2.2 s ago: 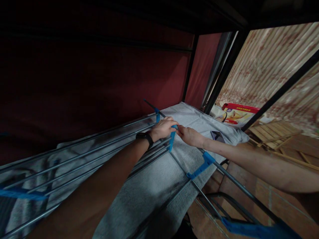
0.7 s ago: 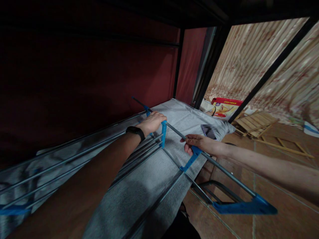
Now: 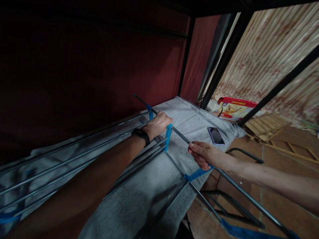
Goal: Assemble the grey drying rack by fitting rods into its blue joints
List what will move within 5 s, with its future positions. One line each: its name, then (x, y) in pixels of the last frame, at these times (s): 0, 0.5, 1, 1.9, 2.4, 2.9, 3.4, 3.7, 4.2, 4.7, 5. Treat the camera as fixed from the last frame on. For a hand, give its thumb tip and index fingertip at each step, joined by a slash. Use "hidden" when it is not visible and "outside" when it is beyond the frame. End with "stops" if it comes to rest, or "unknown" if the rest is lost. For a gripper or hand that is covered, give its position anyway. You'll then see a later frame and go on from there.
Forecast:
grey drying rack with blue joints: (136, 167) (136, 166) (134, 168) (130, 166) (131, 162) (130, 164) (130, 166) (130, 170) (109, 194) (105, 196) (102, 198)
left hand: (166, 123)/(169, 127) (167, 123)/(169, 128) (162, 122)/(166, 125) (162, 127)/(164, 125) (169, 128)/(165, 126) (167, 126)/(165, 126) (167, 126)/(165, 125) (165, 130)/(170, 114) (156, 178)/(161, 166) outside/(98, 224) (78, 238)/(88, 223)
right hand: (188, 143)/(190, 153) (188, 143)/(193, 152) (184, 141)/(189, 148) (181, 141)/(184, 144) (176, 137)/(185, 145) (176, 136)/(186, 144) (176, 137)/(187, 144) (176, 138)/(184, 144) (171, 134)/(171, 125) (158, 124)/(161, 122) (159, 123)/(163, 120)

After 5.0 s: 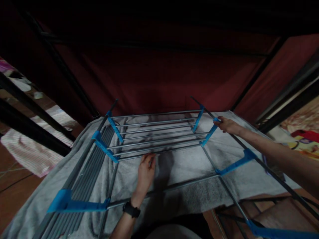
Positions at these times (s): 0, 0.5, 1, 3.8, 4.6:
grey drying rack with blue joints: (162, 151) (166, 150) (166, 148) (165, 153) (172, 148)
left hand: (153, 160)/(157, 157) (170, 155)/(174, 154) (157, 173)/(159, 167) (175, 178)/(177, 174) (213, 109)/(213, 117)
right hand: (213, 122)/(215, 122) (221, 133)/(221, 132) (221, 133)/(219, 132) (242, 145)/(237, 140) (222, 127)/(221, 133)

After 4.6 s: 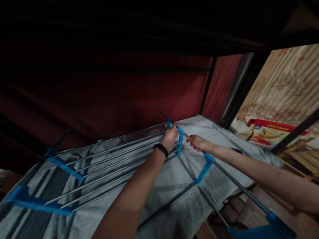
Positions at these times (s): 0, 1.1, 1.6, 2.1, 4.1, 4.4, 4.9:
grey drying rack with blue joints: (142, 173) (142, 176) (140, 176) (144, 171) (141, 179) (136, 189) (135, 186)
right hand: (186, 137)/(186, 142) (187, 137)/(189, 141) (187, 137)/(188, 141) (186, 136)/(189, 141) (186, 137)/(188, 140) (148, 162)/(148, 162) outside

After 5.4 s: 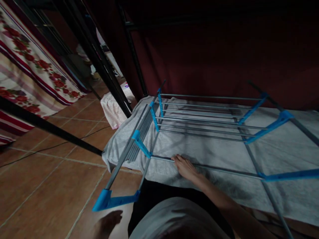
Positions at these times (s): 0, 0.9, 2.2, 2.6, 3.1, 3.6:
left hand: (120, 215)/(123, 216) (152, 155)/(153, 151) (156, 160)/(157, 154) stops
right hand: (177, 163)/(171, 161) (175, 163)/(172, 161) (179, 165)/(175, 163) stops

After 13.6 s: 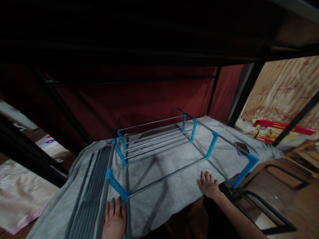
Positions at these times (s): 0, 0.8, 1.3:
right hand: (200, 181)/(202, 174) (199, 178)/(201, 171) (191, 176)/(193, 166)

